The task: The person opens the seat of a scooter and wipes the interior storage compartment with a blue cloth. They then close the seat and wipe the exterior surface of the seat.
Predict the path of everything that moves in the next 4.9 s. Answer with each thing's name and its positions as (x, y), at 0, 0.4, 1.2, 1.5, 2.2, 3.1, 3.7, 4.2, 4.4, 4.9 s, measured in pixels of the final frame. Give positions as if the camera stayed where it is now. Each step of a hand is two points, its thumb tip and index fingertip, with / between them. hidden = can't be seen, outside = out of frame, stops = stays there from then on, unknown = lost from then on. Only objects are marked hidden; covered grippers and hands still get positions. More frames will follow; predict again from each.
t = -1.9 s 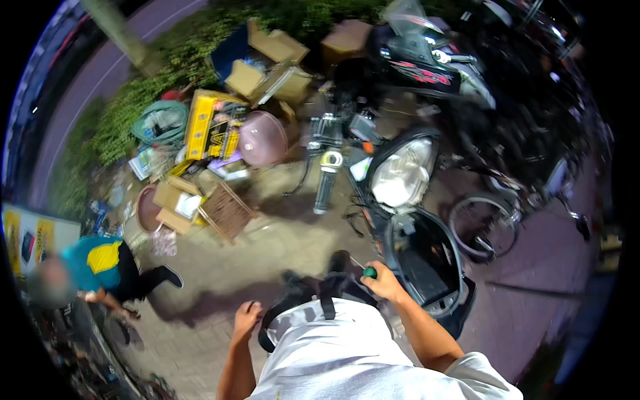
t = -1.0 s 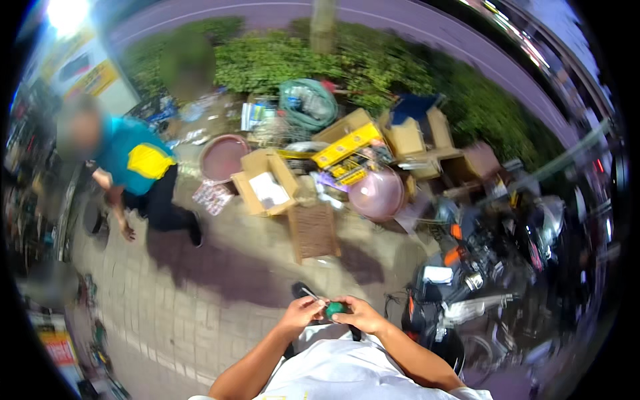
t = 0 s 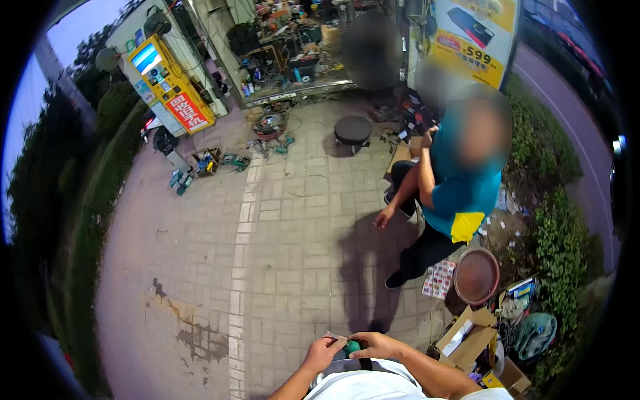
green-handled screwdriver: (350, 347) (342, 268) (366, 175) (355, 114) (349, 63) outside hidden hidden hidden hidden
left hand: (342, 340)/(344, 340) (273, 263)/(276, 268) (249, 196)/(244, 204) (272, 169)/(269, 174) (280, 92)/(281, 94) (331, 37)/(332, 39) (359, 41)/(359, 43) (347, 68)/(346, 70) (337, 79)/(337, 82) (333, 112)/(332, 111)
right hand: (351, 356)/(348, 341) (339, 275)/(343, 270) (356, 178)/(363, 181) (349, 113)/(355, 118) (345, 63)/(352, 64) outside (355, 43)/(357, 46) (297, 101)/(293, 110) (290, 105)/(289, 115) (276, 134)/(276, 139)

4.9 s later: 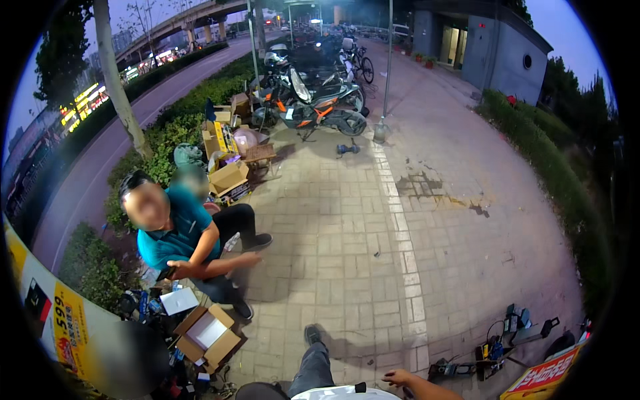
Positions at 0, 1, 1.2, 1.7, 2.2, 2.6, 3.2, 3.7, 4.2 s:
blue cloth: (209, 110) (209, 110) (209, 110) (209, 110) (209, 110) (209, 110) (211, 110) (213, 76) (266, 69)
left hand: outside (276, 247)/(275, 256) (280, 226)/(278, 233) (264, 146)/(265, 152) (268, 152)/(269, 156) (231, 128)/(231, 133) (204, 121)/(202, 122) (204, 78)/(203, 80) (243, 67)/(242, 69)
right hand: (382, 379)/(384, 378) (369, 192)/(372, 196) (350, 155)/(353, 160) (365, 178)/(364, 183) (309, 107)/(310, 111) (281, 93)/(281, 98) (269, 96)/(269, 100) (267, 94)/(268, 97) (259, 80)/(257, 82)

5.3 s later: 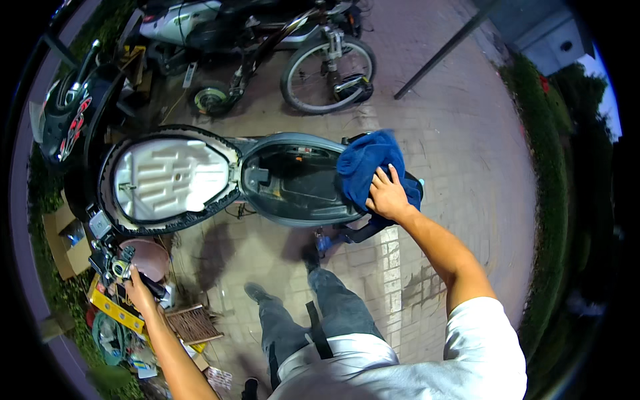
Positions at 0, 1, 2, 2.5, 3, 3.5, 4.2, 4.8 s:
blue cloth: (371, 168) (349, 191) (289, 190) (290, 193) (237, 181) (240, 169) (239, 184) (256, 189)
left hand: (129, 268)/(138, 272) (131, 266)/(130, 276) (127, 275)/(132, 286) (129, 273)/(134, 283) (131, 273)/(137, 283) (133, 276)/(135, 286) (135, 273)/(133, 280) (134, 269)/(133, 275)
right hand: (367, 201)/(373, 189) (351, 238)/(339, 212) (289, 192)/(287, 189) (271, 198)/(274, 192) (243, 195)/(238, 187) (240, 185)/(240, 182) (245, 180)/(245, 177) (242, 177)/(241, 170)

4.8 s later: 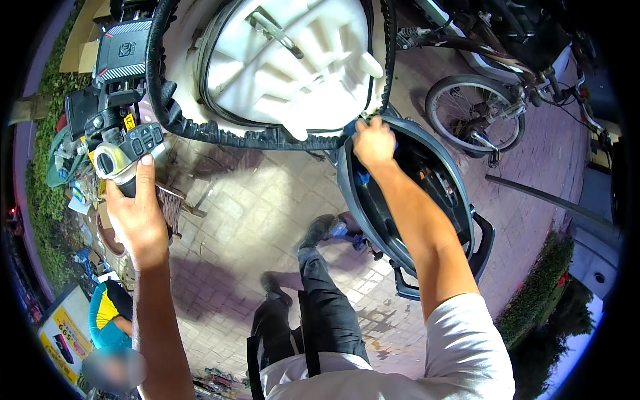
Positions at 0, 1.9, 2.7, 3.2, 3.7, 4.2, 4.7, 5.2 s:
blue cloth: (364, 165) hidden hidden (370, 176) (363, 152) (369, 156) (384, 197) (375, 183)
left hand: (141, 159)/(134, 158) (234, 136)/(210, 137) (220, 135)/(199, 141) (173, 161)/(156, 161) (163, 168)/(153, 170) (160, 165)/(149, 171) (161, 161)/(148, 165) (157, 163)/(147, 172)
right hand: (357, 135)/(362, 127) (386, 138)/(383, 132) (388, 143)/(385, 142) (366, 179)/(365, 172) (375, 140)/(378, 139) (388, 139)/(383, 137) (369, 207)/(369, 195) (366, 165)/(364, 164)

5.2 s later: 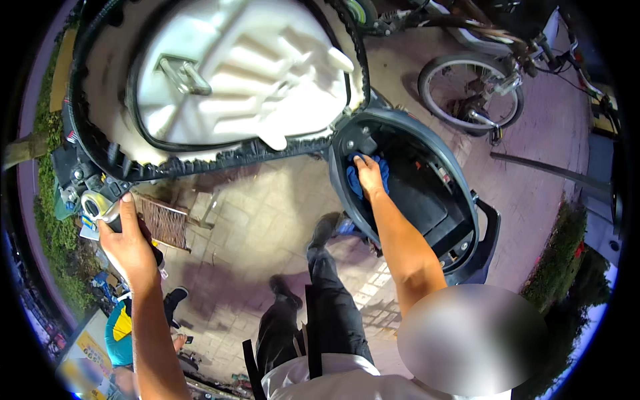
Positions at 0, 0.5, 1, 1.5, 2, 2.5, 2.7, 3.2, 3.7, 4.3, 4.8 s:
blue cloth: (366, 175) (394, 213) (425, 194) (395, 150) (418, 172) (386, 142) (422, 176) (444, 236) (412, 207) (415, 218) (411, 218)
left hand: (125, 195)/(122, 203) (126, 192)/(120, 193) (131, 189)/(122, 186) (130, 189)/(124, 189) (131, 186)/(123, 186) (129, 186)/(120, 188) (128, 186)/(122, 190) (131, 184)/(123, 186) stops
right hand: (353, 158)/(353, 157) (383, 237)/(383, 223) (463, 205)/(460, 201) (429, 156)/(427, 158) (455, 192)/(451, 184) (428, 156)/(424, 155) (454, 197)/(452, 189) (479, 252)/(484, 245) (434, 214)/(441, 194) (427, 246)/(433, 238) (424, 243)/(431, 238)

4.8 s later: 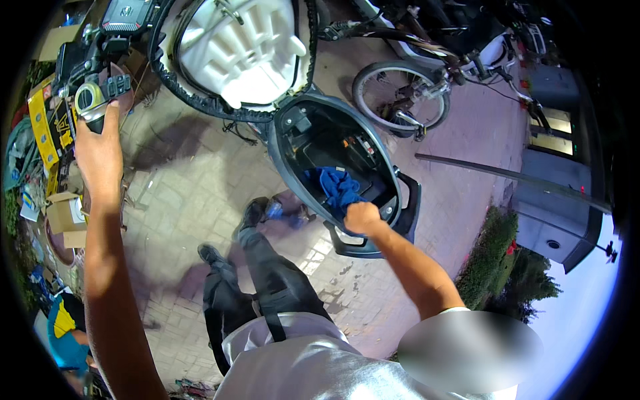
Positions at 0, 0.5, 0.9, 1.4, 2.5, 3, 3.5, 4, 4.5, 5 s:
blue cloth: (339, 191) (321, 197) (330, 206) (331, 208) (345, 192) (364, 188) (368, 193) (375, 198) (368, 199) (357, 197)
left hand: (112, 106)/(96, 111) (117, 100)/(100, 110) (112, 104)/(95, 113) (120, 101)/(102, 112) (162, 90)/(140, 96) (155, 97)/(136, 104) (130, 102)/(107, 116) (115, 120)/(99, 125) (117, 116)/(102, 120) (119, 112)/(101, 122)
right hand: (352, 212)/(358, 209) (328, 206)/(326, 200) (343, 223)/(349, 214) (344, 215)/(345, 213) (372, 199)/(372, 186) (382, 201)/(385, 187) (403, 202)/(401, 196) (411, 199)/(411, 193) (395, 217)/(396, 215) (357, 228)/(359, 229)

